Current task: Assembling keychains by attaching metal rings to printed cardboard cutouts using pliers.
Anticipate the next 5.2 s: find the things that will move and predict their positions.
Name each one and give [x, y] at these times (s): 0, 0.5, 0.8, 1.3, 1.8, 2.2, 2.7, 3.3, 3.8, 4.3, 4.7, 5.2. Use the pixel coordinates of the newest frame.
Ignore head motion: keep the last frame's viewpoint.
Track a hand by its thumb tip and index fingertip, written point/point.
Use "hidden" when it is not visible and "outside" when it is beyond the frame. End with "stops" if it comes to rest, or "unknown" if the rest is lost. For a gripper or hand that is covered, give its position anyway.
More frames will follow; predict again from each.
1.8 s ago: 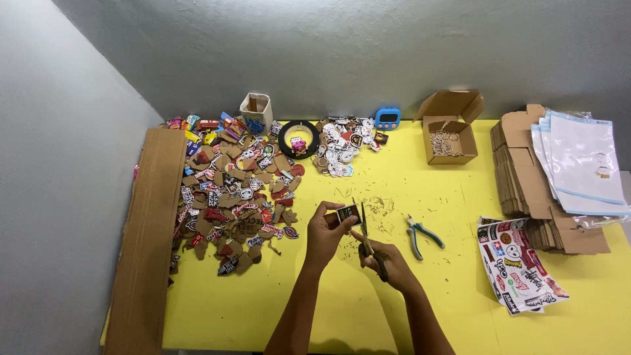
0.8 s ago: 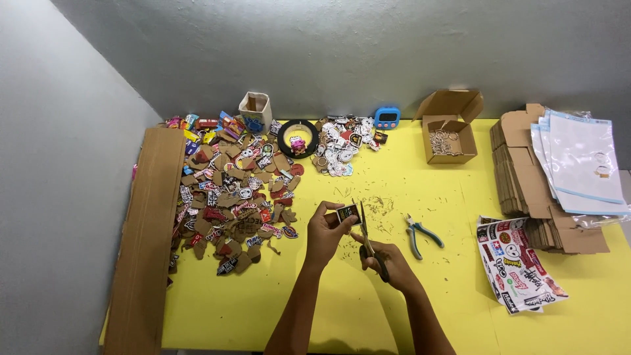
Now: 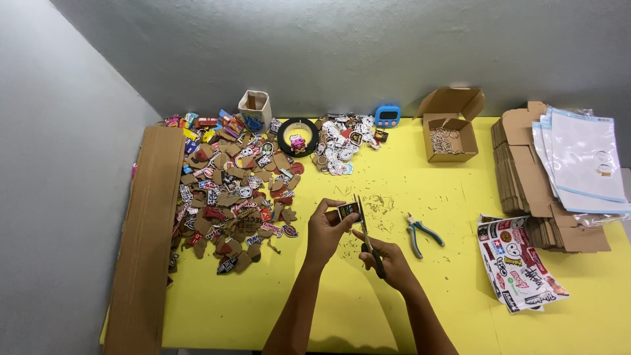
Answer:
black-handled scissors: [367, 239] [365, 238] [366, 239] [366, 237] [366, 236] [368, 238] [367, 236] [368, 236] [368, 237] [380, 228] [371, 235] [364, 239]
right hand: [360, 254]/[354, 233] [358, 255]/[354, 236] [364, 255]/[352, 232] [364, 253]/[350, 239] [358, 252]/[354, 234] [363, 251]/[353, 248] [359, 253]/[355, 234] [361, 253]/[353, 241] [361, 253]/[356, 240] [368, 242]/[367, 225] [362, 251]/[357, 230] [358, 256]/[352, 251]

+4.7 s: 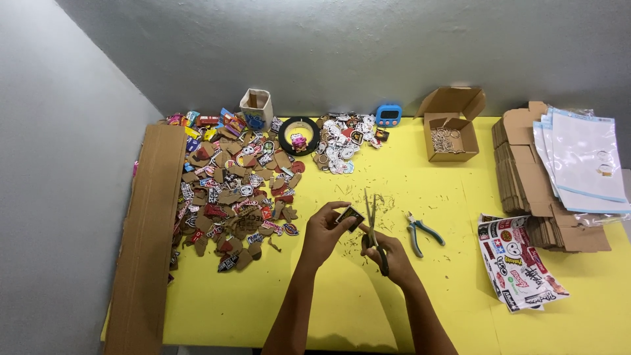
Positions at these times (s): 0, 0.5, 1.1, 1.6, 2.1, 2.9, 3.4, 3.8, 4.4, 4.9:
right hand: [363, 248]/[358, 227] [359, 253]/[353, 249] [358, 254]/[353, 235] [357, 255]/[354, 235] [361, 254]/[352, 238] [356, 254]/[350, 239] [354, 252]/[350, 242] [363, 255]/[349, 234] [359, 257]/[350, 237] [357, 255]/[350, 240]

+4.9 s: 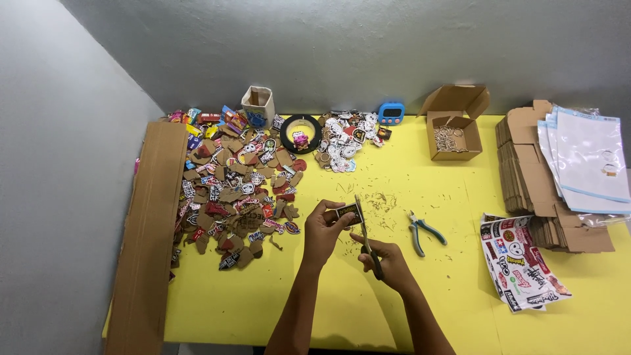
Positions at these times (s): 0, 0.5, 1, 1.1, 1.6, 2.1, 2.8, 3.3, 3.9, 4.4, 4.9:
right hand: [358, 255]/[351, 240] [362, 253]/[354, 239] [358, 252]/[351, 234] [361, 252]/[352, 236] [361, 254]/[351, 241] [355, 251]/[353, 238] [359, 254]/[353, 239] [361, 256]/[350, 247] [358, 253]/[353, 238] [360, 253]/[354, 237] [359, 253]/[356, 259]

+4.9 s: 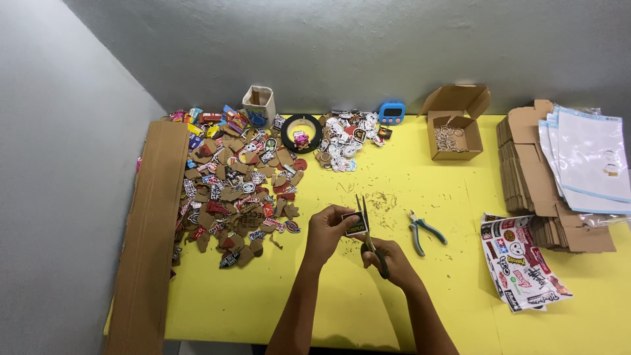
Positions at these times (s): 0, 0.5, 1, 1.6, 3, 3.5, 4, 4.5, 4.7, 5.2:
black-handled scissors: [368, 237] [367, 236] [370, 240] [370, 238] [451, 211] stops
black printed rectangular cardboard cutout: [355, 223] [355, 222] [353, 222] [357, 225] [336, 215] [337, 216] [344, 219] [355, 224] stops
left hand: [353, 218]/[353, 212] [354, 217]/[352, 211] [354, 217]/[352, 211] [358, 220]/[356, 213] [337, 217]/[334, 208] [335, 214]/[331, 207] [342, 215]/[341, 209] [353, 219]/[351, 211] [357, 220]/[353, 212] [358, 222]/[355, 216]
right hand: [359, 251]/[356, 257] [360, 252]/[355, 238] [365, 254]/[356, 238] [358, 252]/[355, 247] [443, 232]/[464, 214] [448, 230]/[465, 216] [393, 223]/[395, 216] [385, 218]/[385, 218] [384, 217]/[384, 212] [375, 221]/[376, 220]

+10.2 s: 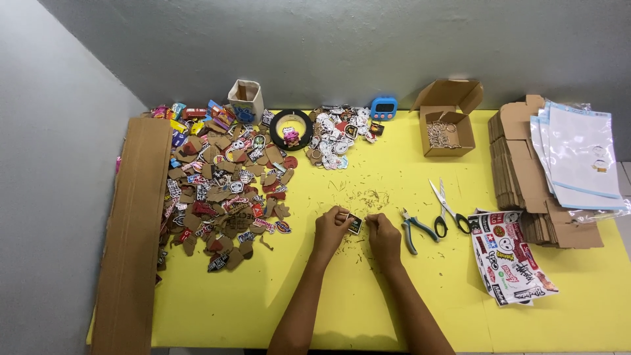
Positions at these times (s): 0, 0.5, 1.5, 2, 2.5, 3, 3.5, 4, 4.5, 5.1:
left hand: [351, 220]/[348, 214] [358, 225]/[353, 218] [355, 213]/[358, 210] [358, 218]/[361, 214] [356, 216]/[359, 213] [360, 219]/[362, 215] [356, 218]/[358, 215] [362, 222]/[363, 219] [354, 219]/[355, 216] [359, 223]/[360, 220]

